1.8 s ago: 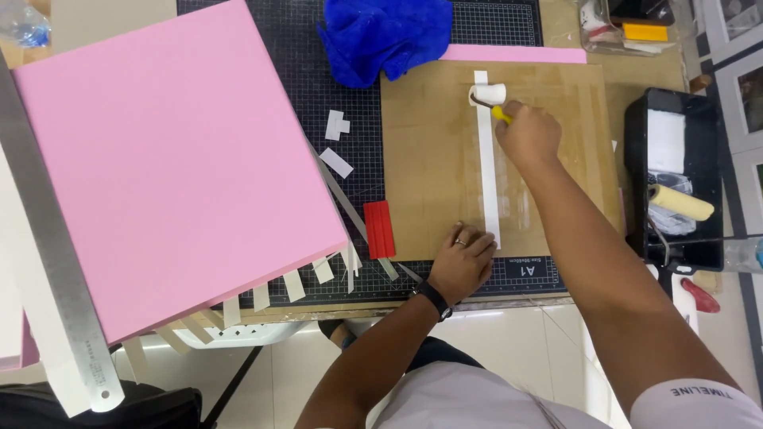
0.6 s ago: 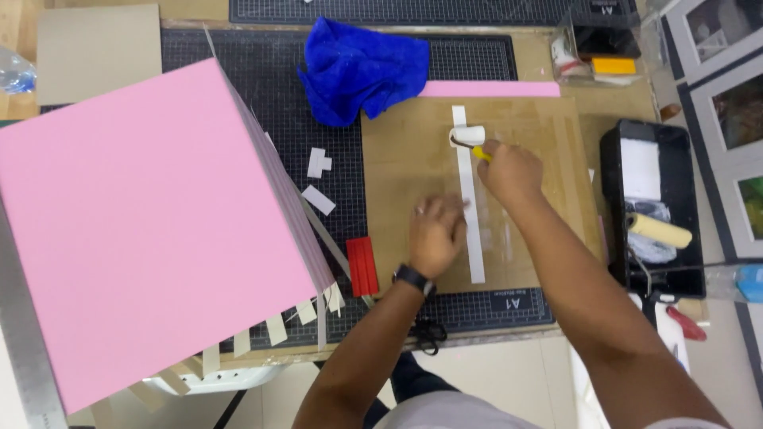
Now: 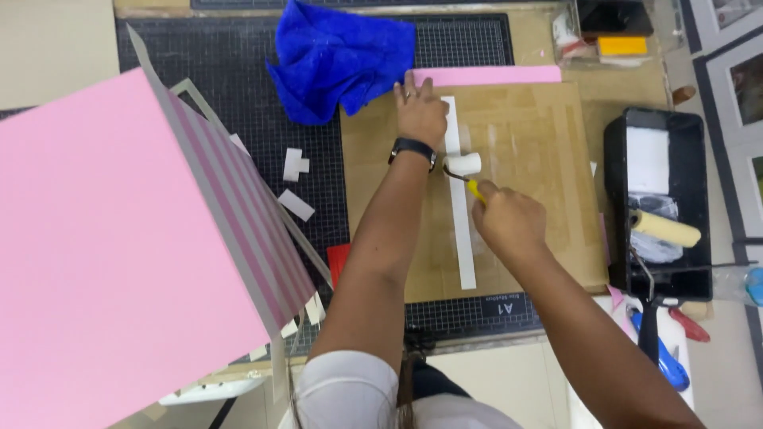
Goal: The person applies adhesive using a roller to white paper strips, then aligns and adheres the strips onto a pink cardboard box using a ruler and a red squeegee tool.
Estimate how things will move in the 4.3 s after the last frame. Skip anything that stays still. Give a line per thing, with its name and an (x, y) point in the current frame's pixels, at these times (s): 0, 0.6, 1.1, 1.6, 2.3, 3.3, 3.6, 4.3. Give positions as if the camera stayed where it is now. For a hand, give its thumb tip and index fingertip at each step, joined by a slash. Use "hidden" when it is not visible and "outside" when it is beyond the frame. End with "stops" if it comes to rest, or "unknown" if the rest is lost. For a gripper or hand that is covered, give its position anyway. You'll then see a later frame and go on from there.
small glue roller with yellow handle: (470, 182) (498, 287) (474, 272) (470, 269) (493, 290) (479, 231) (479, 227) (481, 219)
left hand: (444, 107)/(438, 105) (442, 118)/(440, 119) (440, 119)/(436, 119) (439, 121)/(434, 123) (438, 121)/(434, 120) (452, 285)/(466, 278) (459, 273)/(467, 264) (476, 276)/(474, 277)
right hand: (483, 202)/(483, 193) (514, 312)/(514, 293) (486, 297)/(490, 281) (484, 294)/(487, 280) (511, 326)/(515, 305) (491, 255)/(494, 245) (495, 245)/(496, 237) (492, 237)/(495, 228)

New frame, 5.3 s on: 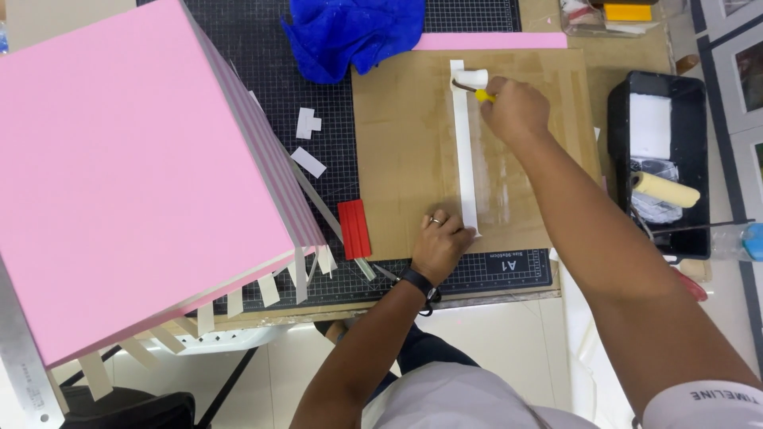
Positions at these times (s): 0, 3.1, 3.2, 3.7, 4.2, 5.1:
long white paper strip: (464, 149) (28, 201) (36, 207) (63, 219) (70, 224) (68, 226)
left hand: (477, 234)/(472, 236) outside outside outside outside outside
right hand: (486, 104)/(487, 93) (138, 389)/(143, 407) (130, 389)/(136, 409) (122, 386)/(147, 407) (118, 391)/(150, 409) (104, 398)/(130, 418)

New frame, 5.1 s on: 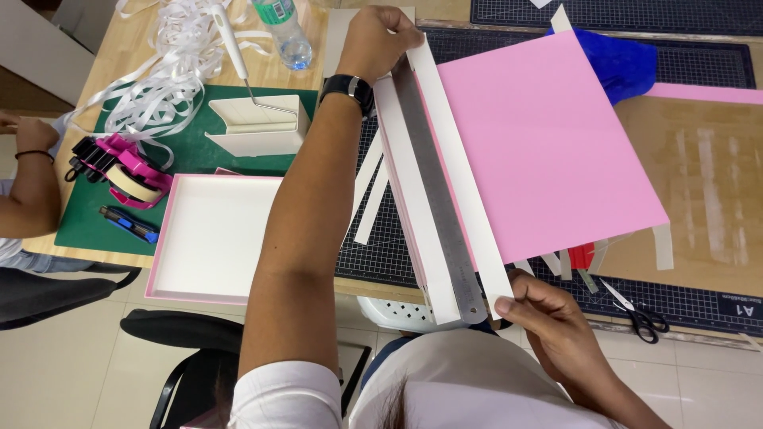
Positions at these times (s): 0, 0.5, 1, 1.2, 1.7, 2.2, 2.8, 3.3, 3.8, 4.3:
right hand: (499, 305)/(523, 325) (498, 304)/(518, 325) (497, 304)/(516, 324) (496, 305)/(511, 324) (496, 303)/(518, 323) (494, 303)/(516, 323) (493, 301)/(506, 320) (492, 301)/(504, 318) (492, 299)/(506, 319) (492, 305)/(515, 323)

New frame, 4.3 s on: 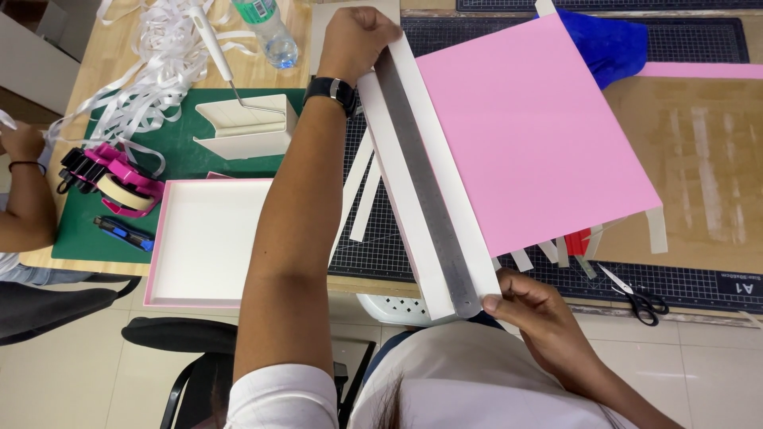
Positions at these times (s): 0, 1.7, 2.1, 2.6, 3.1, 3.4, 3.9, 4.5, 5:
metal ruler: (424, 182) outside (630, 235) (620, 260) (593, 326) stops
red squeegee: (577, 243) (577, 243) (577, 243) (578, 240) (750, 154) (497, 233) (408, 55) (398, 48) (400, 62)
right hand: (486, 300)/(511, 316) (710, 276)/(720, 271) (615, 253)/(629, 244) (577, 230)/(597, 219) (740, 148)/(744, 131) (525, 226)/(512, 214) (434, 51)/(421, 41) (426, 42)/(411, 33) (433, 53)/(415, 50)

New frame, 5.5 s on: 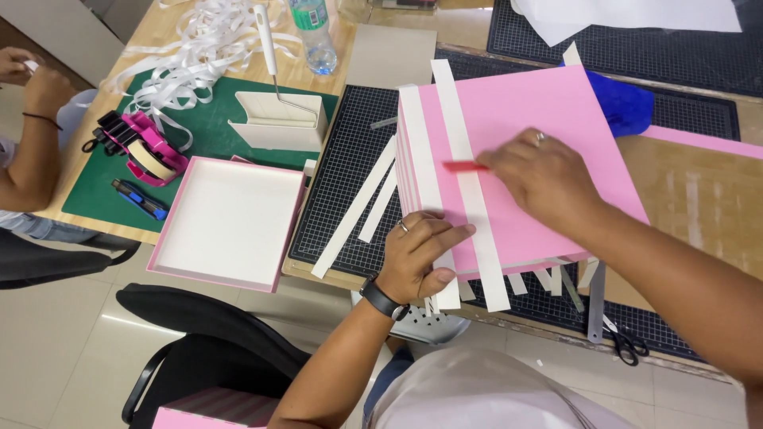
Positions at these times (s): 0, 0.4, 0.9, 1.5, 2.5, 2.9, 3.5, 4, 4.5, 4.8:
red squeegee: (469, 166) (498, 272) (508, 233) (513, 253) (505, 165) (516, 192) (524, 200) (535, 247) (467, 90) (499, 156)
left hand: (451, 276)/(472, 230) (447, 275)/(466, 232) (438, 266)/(462, 233) (440, 251)/(457, 237) stops
right hand: (494, 169)/(483, 161) (533, 273)/(509, 266) (510, 234)/(492, 200) (509, 250)/(491, 225) (505, 177)/(498, 148) (514, 201)/(503, 173) (522, 214)/(508, 182) (529, 245)/(504, 217) (470, 100)/(471, 76) (498, 161)/(495, 136)

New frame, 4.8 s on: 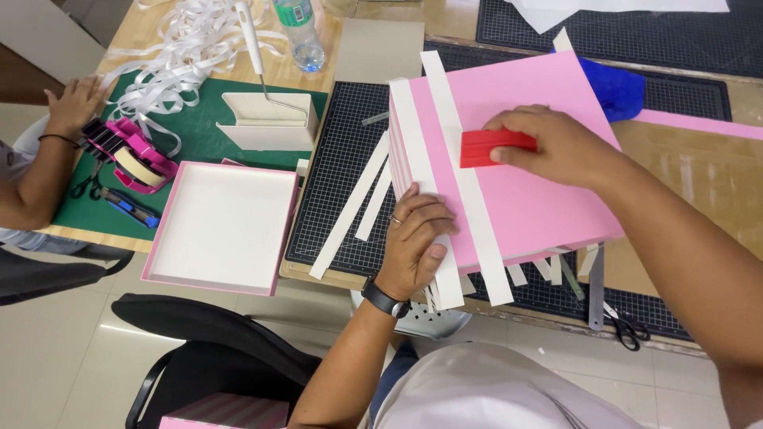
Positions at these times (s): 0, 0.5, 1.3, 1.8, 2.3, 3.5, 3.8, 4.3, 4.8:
red squeegee: (494, 148) (494, 127) (476, 83) (489, 111) (482, 102) (444, 63) (445, 58) (462, 111) (491, 221)
left hand: (440, 247)/(456, 231) (437, 245)/(454, 232) (433, 245)/(452, 231) (434, 243)/(453, 232) (435, 244)/(453, 231) (415, 151)/(432, 143) (416, 151)/(433, 141) (420, 141)/(413, 87) (423, 141)/(399, 87)
right hand: (492, 152)/(487, 127) (496, 142)/(494, 113) (481, 93)/(475, 74) (490, 115)/(481, 97) (479, 103)/(474, 85) (449, 67)/(446, 42) (450, 64)/(450, 40) (467, 123)/(460, 99) (498, 223)/(481, 204)

